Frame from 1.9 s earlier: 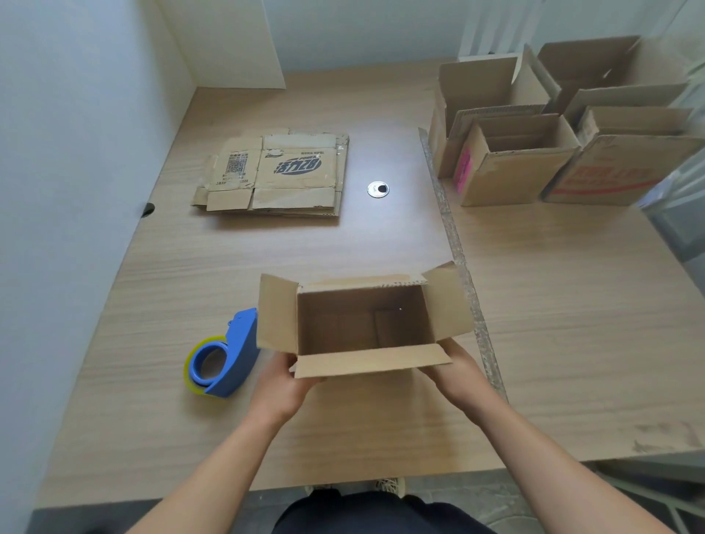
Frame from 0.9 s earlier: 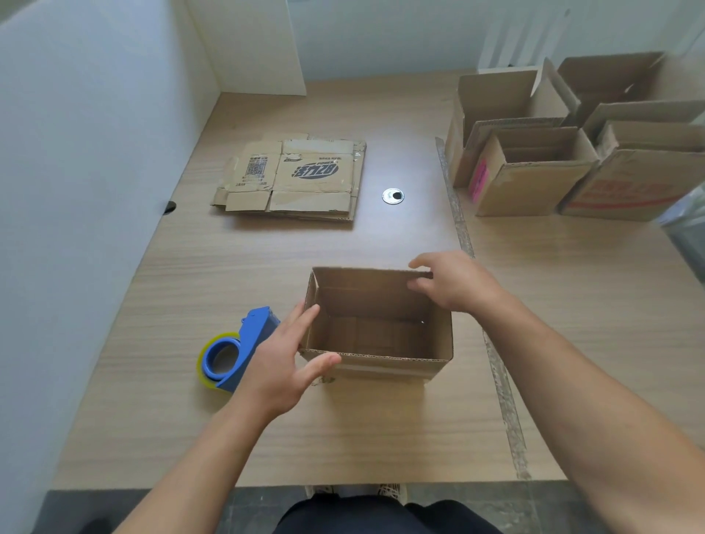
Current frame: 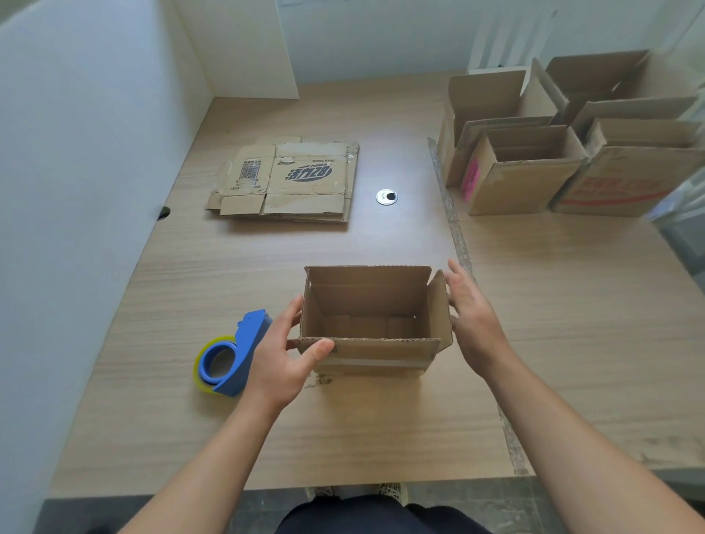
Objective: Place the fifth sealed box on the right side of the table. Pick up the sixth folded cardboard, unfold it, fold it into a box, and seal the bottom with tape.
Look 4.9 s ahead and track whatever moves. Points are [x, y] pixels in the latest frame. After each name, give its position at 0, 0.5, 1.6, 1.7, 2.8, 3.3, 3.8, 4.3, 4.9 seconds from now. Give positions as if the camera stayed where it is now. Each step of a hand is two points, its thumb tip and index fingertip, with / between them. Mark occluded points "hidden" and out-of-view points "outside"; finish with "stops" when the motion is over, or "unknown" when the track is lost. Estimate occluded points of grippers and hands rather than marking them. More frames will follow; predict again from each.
small open cardboard box with tape stripe: [372, 323] [371, 317] [417, 287] [427, 283] [665, 222] [640, 217] [623, 208] stops
left hand: [331, 341]/[303, 293] [327, 348]/[309, 322] [326, 289]/[325, 272] [322, 294]/[322, 275] [566, 221]/[563, 203] [566, 225]/[558, 213] [562, 223]/[553, 210] [536, 235]/[530, 216] [333, 259]/[328, 241]
right hand: [452, 275]/[442, 261] [405, 364]/[419, 325] [442, 307]/[483, 274] [448, 304]/[489, 273] outside [700, 233]/outside [673, 222]/[702, 207] [645, 254]/[642, 258] [398, 241]/[406, 232]

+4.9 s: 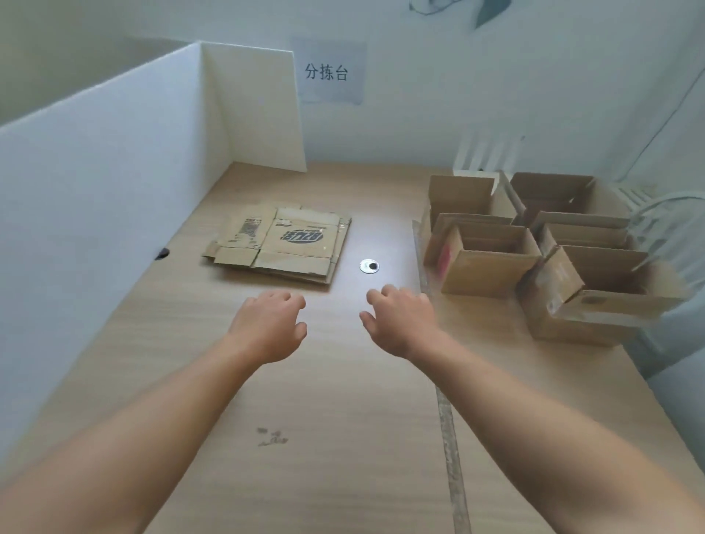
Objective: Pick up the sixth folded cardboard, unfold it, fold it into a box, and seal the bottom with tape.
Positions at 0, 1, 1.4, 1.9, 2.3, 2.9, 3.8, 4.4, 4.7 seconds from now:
cardboard box with black oval logo: [282, 241] [286, 246] [292, 263] [325, 277] [351, 336] [325, 356] [331, 360] [324, 345] [338, 373]
left hand: [303, 317]/[302, 300] [234, 244]/[235, 240] [248, 244]/[227, 237] [280, 270]/[261, 234] [290, 371]/[280, 304] [270, 388]/[272, 345] [281, 343]/[274, 312] [270, 326]/[267, 311] [290, 352]/[284, 335]
right hand: [363, 308]/[372, 301] [306, 248]/[316, 244] [319, 244]/[334, 248] [354, 270]/[367, 255] [389, 346]/[399, 311] [345, 396]/[354, 352] [366, 346]/[385, 309] [359, 322]/[362, 299] [372, 339]/[374, 318]

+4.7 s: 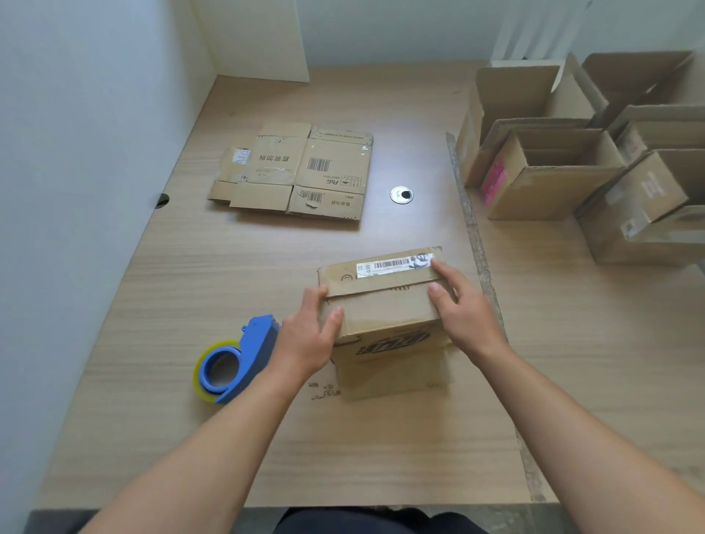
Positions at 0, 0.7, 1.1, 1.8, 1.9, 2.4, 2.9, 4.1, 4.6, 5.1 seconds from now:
cardboard box with black oval logo: [386, 319] [389, 332] [385, 330] [385, 331] [385, 331] [397, 335] [396, 335] [389, 332] stops
blue tape dispenser with yellowish roll: [236, 360] [236, 360] [247, 351] [258, 324] [267, 304] [339, 296] [350, 300] stops
left hand: [339, 308]/[327, 289] [338, 320]/[328, 295] [257, 362]/[241, 319] [263, 326]/[241, 294] [272, 318]/[255, 275] [334, 336]/[360, 289] [354, 322]/[373, 278] [352, 324]/[373, 278] [356, 322]/[376, 278] [364, 324]/[380, 278]
right hand: [431, 286]/[430, 260] [388, 309]/[383, 282] [386, 310]/[381, 289] [387, 300]/[381, 282] [392, 296]/[386, 272] [395, 301]/[386, 290] [429, 287]/[424, 297] [446, 302]/[459, 292] [439, 288]/[441, 286] [434, 289]/[437, 288]

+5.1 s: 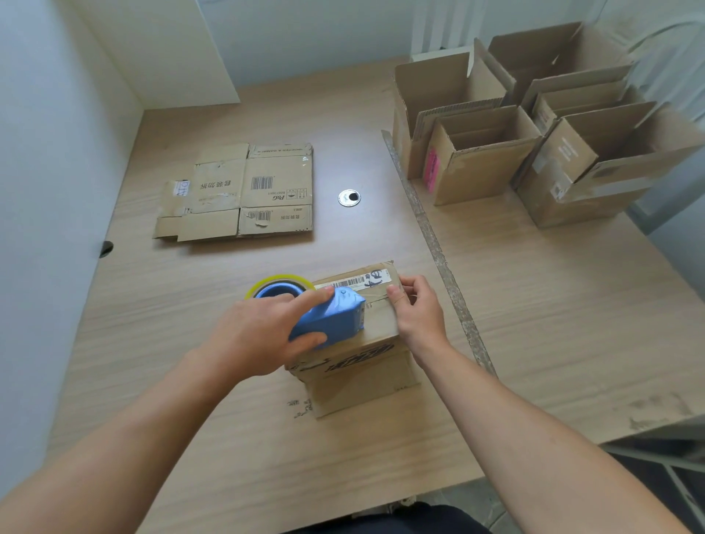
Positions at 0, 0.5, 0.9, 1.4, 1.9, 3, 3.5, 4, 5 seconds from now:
cardboard box with black oval logo: [350, 336] [345, 334] [338, 335] [336, 333] [306, 320] [297, 317] [305, 323] [334, 322] [324, 313]
blue tape dispenser with yellowish roll: [308, 313] [237, 333] [198, 342] [207, 350] [230, 355] [244, 366] [251, 363] [226, 395] [250, 378]
left hand: [322, 333]/[330, 286] [251, 323]/[271, 295] [211, 329]/[230, 318] [217, 338]/[232, 333] [232, 343]/[253, 334] [256, 344]/[254, 345] [255, 335]/[245, 340] [230, 366]/[224, 372] [264, 413]/[269, 359]
right hand: [389, 284]/[392, 282] [389, 284]/[392, 282] [390, 285]/[394, 283] [391, 286]/[400, 275] [298, 326]/[326, 286] [295, 316]/[305, 281] [280, 332]/[309, 284] [324, 340]/[318, 294] [319, 345]/[303, 292]

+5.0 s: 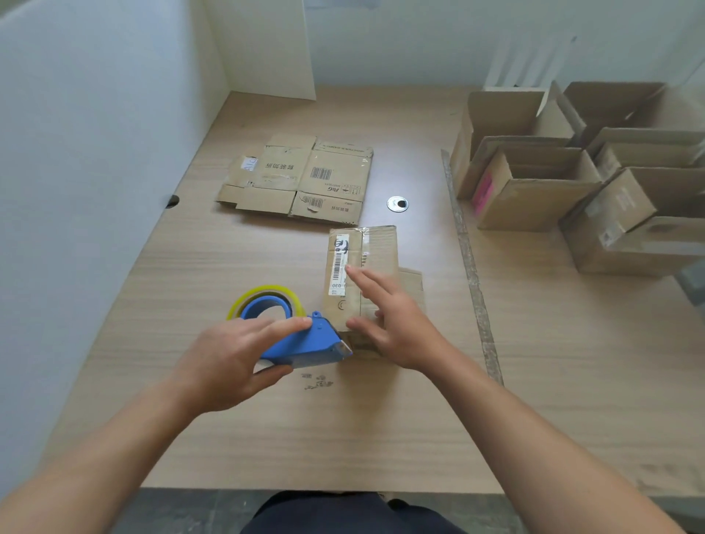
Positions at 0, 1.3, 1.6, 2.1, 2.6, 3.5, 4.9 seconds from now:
cardboard box with black oval logo: [367, 286] [382, 277] [382, 277] [396, 277] [389, 275] [380, 271] [397, 282]
blue tape dispenser with yellowish roll: [286, 330] [279, 332] [301, 326] [311, 320] [286, 321] [297, 327] [346, 287]
left hand: [291, 365]/[306, 318] [284, 333]/[313, 311] [308, 325]/[334, 313] [334, 318]/[343, 313] [306, 320]/[324, 307] [320, 314]/[321, 297] [355, 278]/[346, 243]
right hand: [350, 320]/[347, 269] [404, 317]/[409, 333] [419, 323]/[422, 341] [419, 322]/[415, 307] [385, 331]/[380, 307] [382, 331]/[376, 305] [406, 311]/[432, 301]

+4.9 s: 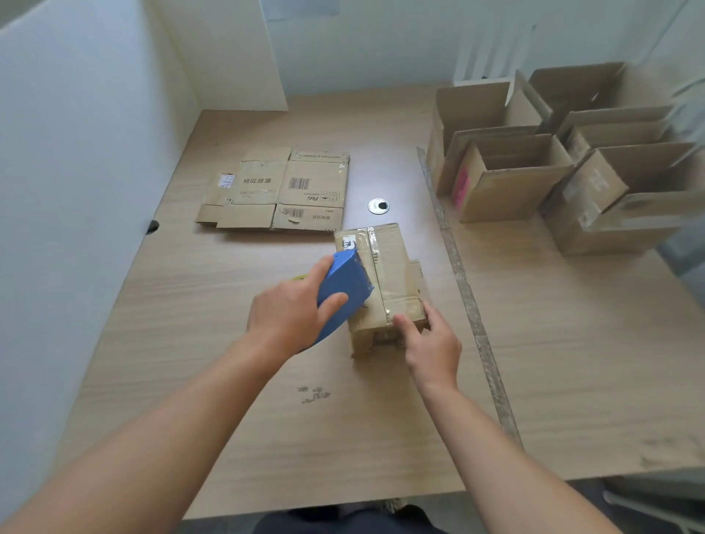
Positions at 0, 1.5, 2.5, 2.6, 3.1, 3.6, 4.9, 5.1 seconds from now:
cardboard box with black oval logo: [380, 286] [354, 303] [354, 295] [356, 296] [363, 293] stops
blue tape dispenser with yellowish roll: [331, 297] [257, 289] [252, 332] [260, 335] [279, 322] [299, 320] [286, 319] [285, 319]
left hand: [338, 287]/[326, 253] [261, 271]/[250, 243] [262, 325]/[259, 285] [267, 335]/[267, 289] [286, 352]/[298, 306] [304, 343]/[315, 295] [310, 309]/[316, 306] [310, 312]/[314, 309]
right hand: [394, 314]/[419, 300] [357, 314]/[345, 298] [366, 324]/[339, 304] [381, 320]/[346, 301] [338, 312]/[331, 268] [346, 300]/[353, 299] [423, 300]/[435, 310] [413, 307]/[423, 317]

